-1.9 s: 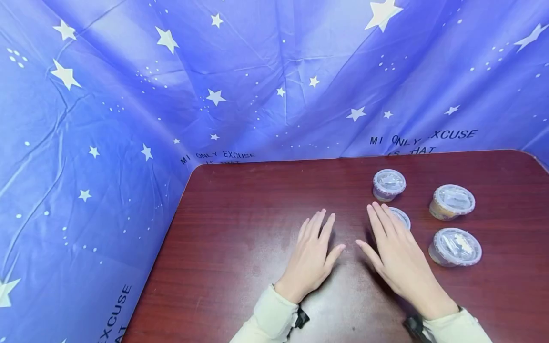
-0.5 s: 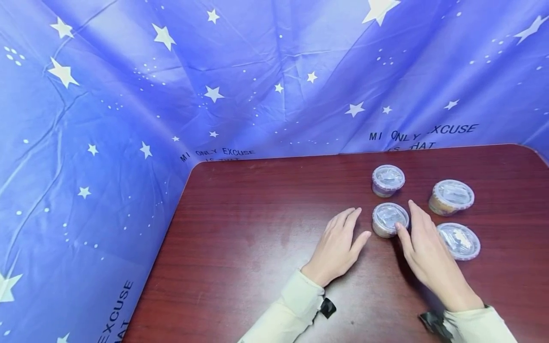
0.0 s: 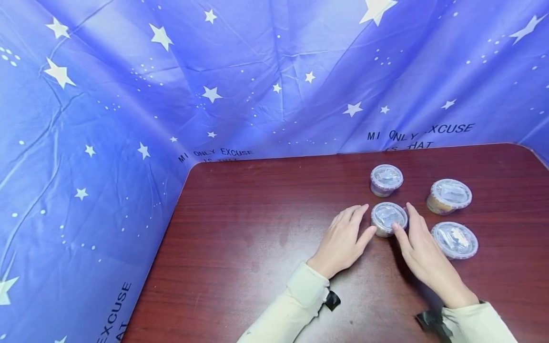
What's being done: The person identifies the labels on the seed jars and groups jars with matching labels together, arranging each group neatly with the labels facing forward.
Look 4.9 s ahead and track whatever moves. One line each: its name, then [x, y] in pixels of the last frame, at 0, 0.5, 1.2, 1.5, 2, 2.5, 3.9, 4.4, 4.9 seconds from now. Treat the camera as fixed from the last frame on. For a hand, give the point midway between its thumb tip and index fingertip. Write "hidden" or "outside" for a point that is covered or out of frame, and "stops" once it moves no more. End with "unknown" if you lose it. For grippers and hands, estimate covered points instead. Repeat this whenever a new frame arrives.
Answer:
clear seed jar with yellow label: [388, 219] [388, 219] [388, 219] [388, 217] [380, 214] [368, 214] [337, 219] [330, 215] [327, 214]
left hand: [375, 217] [382, 216] [384, 217] [383, 215] [375, 210] [362, 210] [329, 210] [324, 207] [326, 205]
right hand: [408, 213] [405, 213] [406, 214] [405, 212] [399, 209] [387, 210] [354, 209] [348, 206] [343, 204]

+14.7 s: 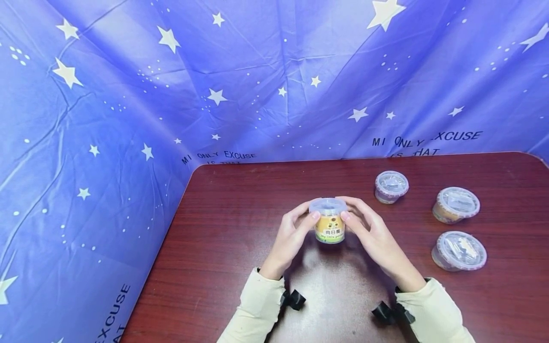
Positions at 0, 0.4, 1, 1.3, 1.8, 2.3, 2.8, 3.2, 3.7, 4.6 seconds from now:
clear seed jar with yellow label: [329, 221] [328, 220] [317, 215] [307, 212] [289, 207] [275, 205] [268, 204] stops
left hand: [325, 208] [324, 207] [314, 205] [304, 201] [285, 200] [271, 200] [265, 200] [264, 200] [263, 202] [264, 192]
right hand: [345, 206] [345, 207] [330, 203] [320, 201] [300, 200] [285, 201] [278, 201] [276, 201] [276, 202] [285, 194]

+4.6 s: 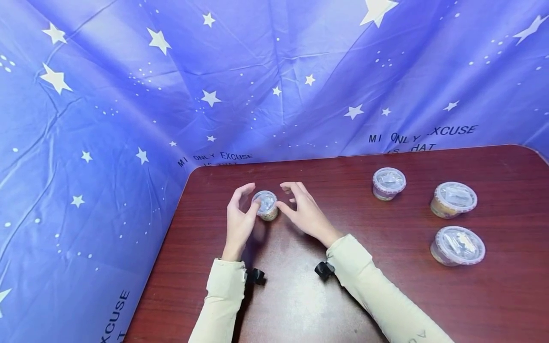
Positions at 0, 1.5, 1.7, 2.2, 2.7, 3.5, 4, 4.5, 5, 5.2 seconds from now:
left hand: [261, 193] [307, 202] [313, 203] [328, 204] [342, 200] [357, 192] [371, 186] [379, 180] [385, 179] [384, 180]
right hand: [283, 195] [335, 201] [343, 201] [360, 201] [377, 196] [402, 187] [409, 181] [412, 180] [407, 180] [406, 180]

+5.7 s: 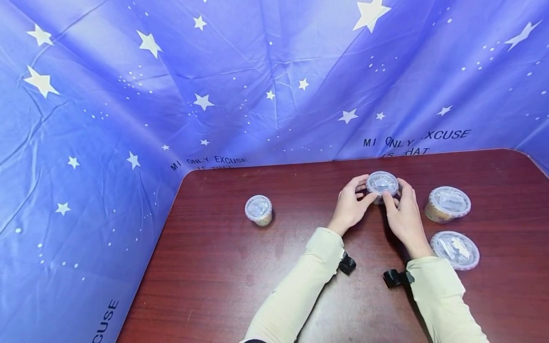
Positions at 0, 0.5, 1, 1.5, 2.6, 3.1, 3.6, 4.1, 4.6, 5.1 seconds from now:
clear seed jar with purple label: [382, 188] [377, 186] [367, 187] [355, 192] [334, 203] [326, 211] [327, 220] [329, 216] [325, 217] [326, 219]
left hand: [377, 184] [373, 183] [362, 183] [349, 187] [327, 196] [317, 202] stops
right hand: [399, 184] [394, 182] [383, 183] [371, 186] [352, 194] [343, 201] [336, 206] stops

